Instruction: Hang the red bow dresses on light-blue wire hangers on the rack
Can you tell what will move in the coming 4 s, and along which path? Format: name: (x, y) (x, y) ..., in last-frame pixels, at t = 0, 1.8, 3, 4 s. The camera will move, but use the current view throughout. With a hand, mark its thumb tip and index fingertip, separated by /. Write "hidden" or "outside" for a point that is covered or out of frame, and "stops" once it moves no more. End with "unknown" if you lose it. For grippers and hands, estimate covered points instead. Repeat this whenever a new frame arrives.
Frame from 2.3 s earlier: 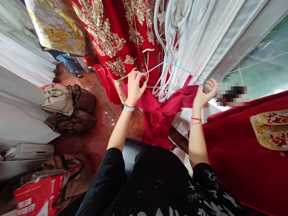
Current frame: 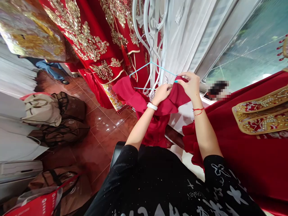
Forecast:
red bow dress: (157, 115) (149, 117) (155, 123) (153, 128)
left hand: (169, 90)/(172, 93) (135, 81)/(128, 73) (122, 99)/(123, 94) (133, 110)/(134, 107)

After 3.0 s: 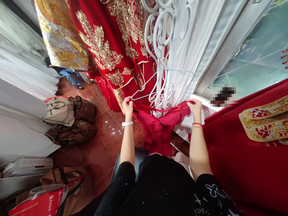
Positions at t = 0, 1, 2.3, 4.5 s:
left hand: (131, 103)/(132, 98) (140, 113)/(141, 110) (131, 91)/(121, 81) (140, 92)/(141, 94)
right hand: (188, 102)/(186, 102) (171, 103)/(173, 101) (172, 93)/(171, 98) (186, 82)/(186, 72)

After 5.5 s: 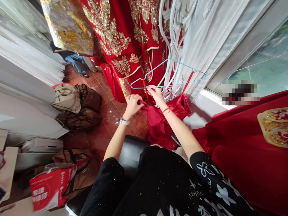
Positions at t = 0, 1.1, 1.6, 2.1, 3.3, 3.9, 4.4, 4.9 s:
red bow dress: (162, 120) (161, 116) (161, 117) (163, 115) (171, 118) (166, 118) (162, 114) (160, 115)
left hand: (143, 105)/(142, 104) (139, 81)/(140, 78) (148, 88)/(150, 81) (146, 87)/(143, 77) (194, 88)/(193, 94) (185, 89)/(186, 92) (140, 85)/(136, 79) (140, 86)/(140, 83)
right hand: (145, 86)/(146, 88) (150, 88)/(151, 91) (151, 89)/(152, 91) (185, 108)/(188, 106) (206, 74)/(205, 76) (192, 83)/(194, 77) (192, 82)/(192, 77) (140, 80)/(140, 79)

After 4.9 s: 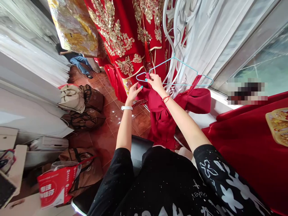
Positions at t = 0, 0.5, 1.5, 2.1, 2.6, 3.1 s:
red bow dress: (163, 114) (164, 113) (171, 112) stops
left hand: (144, 86)/(143, 83) (142, 83)/(141, 83) (191, 88)/(194, 80) (196, 88)/(195, 87) (193, 90)/(192, 90) (191, 90)/(194, 88)
right hand: (143, 80)/(143, 79) (146, 84)/(149, 84) (202, 94)/(204, 96) (221, 82)/(216, 87) (213, 90)/(214, 89) (207, 77)/(207, 79)

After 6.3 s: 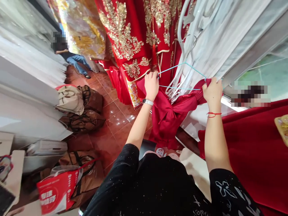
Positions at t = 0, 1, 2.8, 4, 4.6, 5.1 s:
red bow dress: (167, 113) (175, 115) (172, 125) (173, 122) (177, 126) (183, 131)
light-blue wire hanger: (185, 78) (178, 77) (188, 74) (187, 80) stops
left hand: (159, 78)/(160, 72) (143, 82)/(146, 76) (152, 100)/(150, 98) (160, 87)/(162, 88) (162, 87)/(161, 90) (160, 89)/(158, 92)
right hand: (204, 85)/(207, 80) (208, 80)/(207, 78) (192, 95)/(191, 89) (197, 88)/(191, 93) (213, 106)/(212, 101) (241, 130)/(236, 125)

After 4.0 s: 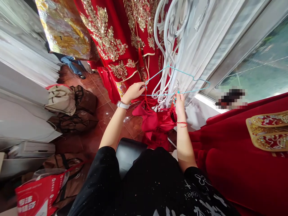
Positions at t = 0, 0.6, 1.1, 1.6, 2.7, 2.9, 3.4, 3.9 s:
red bow dress: (157, 123) (159, 127) (161, 132) (164, 126) (163, 118) (161, 119) (159, 122) (157, 121)
left hand: (144, 88)/(146, 90) (145, 89)/(145, 92) (143, 90)/(142, 94) (140, 88)/(141, 90) (145, 88)/(146, 90) (145, 87)/(146, 87) (144, 119)/(145, 120) (135, 102)/(132, 102)
right hand: (178, 90)/(174, 95) (191, 108)/(191, 103) (209, 130)/(205, 125) (214, 98)/(245, 82) (191, 87)/(194, 72) (168, 96)/(169, 94) (161, 92)/(163, 93) (156, 92)/(158, 93)

